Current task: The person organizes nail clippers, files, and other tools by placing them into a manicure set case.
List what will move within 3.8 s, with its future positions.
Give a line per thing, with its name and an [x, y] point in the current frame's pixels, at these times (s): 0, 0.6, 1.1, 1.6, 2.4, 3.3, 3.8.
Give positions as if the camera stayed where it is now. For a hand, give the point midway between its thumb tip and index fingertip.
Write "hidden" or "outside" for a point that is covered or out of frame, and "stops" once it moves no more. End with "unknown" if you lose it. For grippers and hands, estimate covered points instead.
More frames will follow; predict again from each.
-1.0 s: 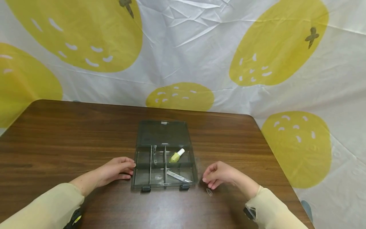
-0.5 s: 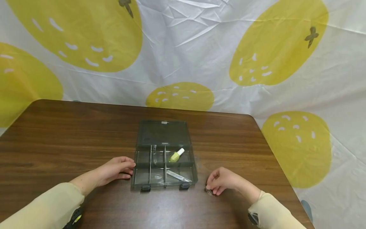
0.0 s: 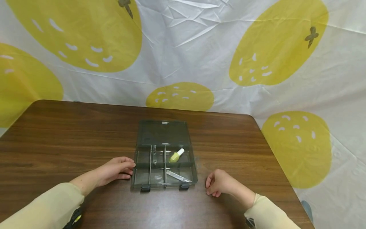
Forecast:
small metal wire clip: [208, 192] [208, 190] [206, 185] [201, 181] [182, 175] [164, 171] [161, 170]
right hand: [208, 187] [208, 184] [206, 179] [202, 175] [184, 169] [167, 165] [164, 164]

